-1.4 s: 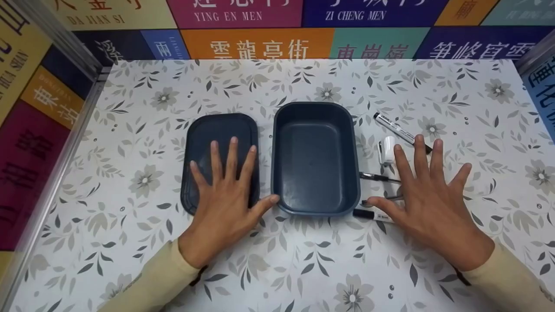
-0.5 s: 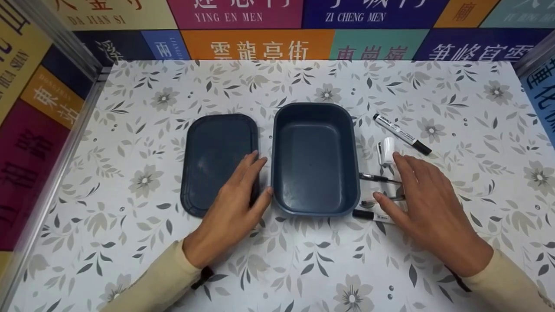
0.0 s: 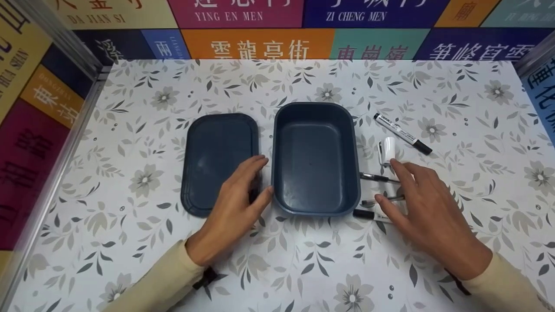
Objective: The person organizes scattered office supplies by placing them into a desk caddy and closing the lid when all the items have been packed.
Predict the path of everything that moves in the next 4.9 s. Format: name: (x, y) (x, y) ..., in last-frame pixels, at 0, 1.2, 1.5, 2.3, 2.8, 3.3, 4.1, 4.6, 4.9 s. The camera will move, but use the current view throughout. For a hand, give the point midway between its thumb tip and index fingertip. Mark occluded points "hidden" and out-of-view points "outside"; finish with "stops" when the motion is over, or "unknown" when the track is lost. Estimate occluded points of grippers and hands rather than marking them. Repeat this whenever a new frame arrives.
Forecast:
white marker with black cap: (386, 218) (386, 218) (385, 218) (387, 215) (386, 202) (385, 179) (359, 160) (353, 156) (347, 153)
left hand: (276, 169) (282, 176) (282, 178) (282, 180) (285, 183) stops
right hand: (389, 176) (386, 205) (389, 210) (391, 210) (394, 199) (395, 181) (364, 157) (355, 149) (348, 147)

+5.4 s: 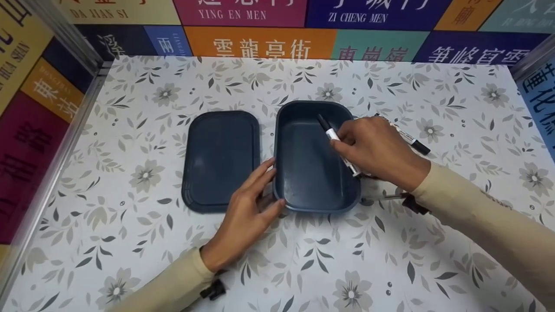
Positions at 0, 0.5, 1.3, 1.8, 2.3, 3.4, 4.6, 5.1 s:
white marker with black cap: (339, 145) (334, 140) (318, 141) (313, 141) (304, 146) (286, 154) stops
right hand: (340, 140) (336, 135) (320, 137) (316, 138) (311, 140) (308, 135) (329, 146) (359, 149)

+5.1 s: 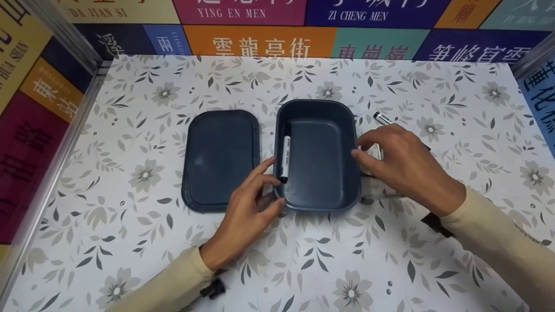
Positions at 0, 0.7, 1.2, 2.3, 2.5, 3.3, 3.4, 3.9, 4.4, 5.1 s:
clear pen with black grip: (392, 197) (392, 197) (391, 195) (392, 196) (391, 195) (391, 175) (390, 171) (389, 156) (380, 147) (357, 143)
right hand: (359, 148) (381, 178) (393, 196) (395, 194) (397, 193) (399, 174) (398, 171) (395, 156) (384, 143) (361, 137)

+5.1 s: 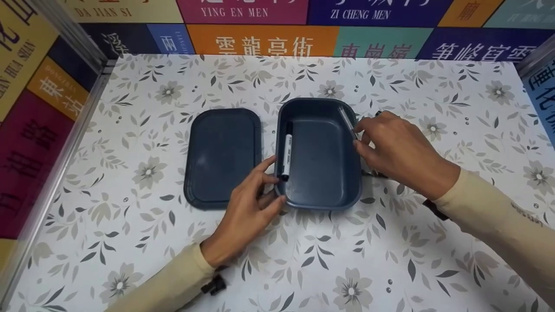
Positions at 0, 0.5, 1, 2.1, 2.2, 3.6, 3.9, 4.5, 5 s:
clear pen with black grip: (358, 141) (344, 141) (331, 143) (314, 148) (314, 148) (301, 154) stops
right hand: (362, 135) (348, 133) (337, 133) (321, 141) (320, 140) (315, 132) (320, 133) (332, 134) (351, 137)

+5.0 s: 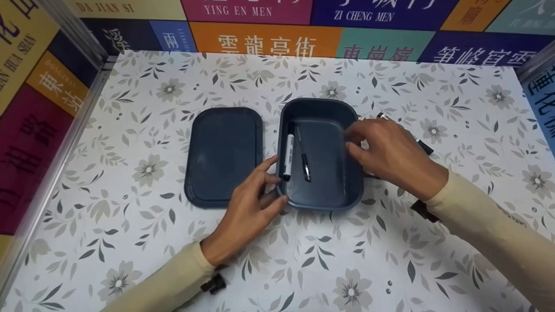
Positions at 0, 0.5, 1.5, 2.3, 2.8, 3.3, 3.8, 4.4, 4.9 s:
clear pen with black grip: (396, 180) (396, 180) (395, 179) (393, 179) (392, 178) (390, 176) (390, 175) (388, 171) (386, 166)
right hand: (353, 138) (373, 147) (383, 179) (392, 178) (389, 176) (388, 173) (390, 171) (389, 166) (388, 161)

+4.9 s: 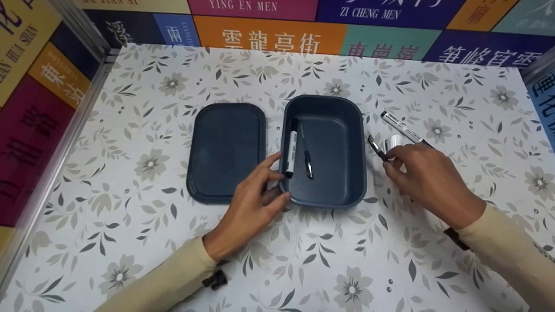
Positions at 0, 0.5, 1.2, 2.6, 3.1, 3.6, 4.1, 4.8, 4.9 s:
clear pen with black grip: (389, 165) (385, 160) (372, 157) (347, 146) (339, 148) (335, 148) (333, 150) (327, 150) (327, 151)
right hand: (391, 159) (387, 155) (372, 151) (351, 142) (346, 143) (342, 143) (339, 143) (330, 140) (329, 139)

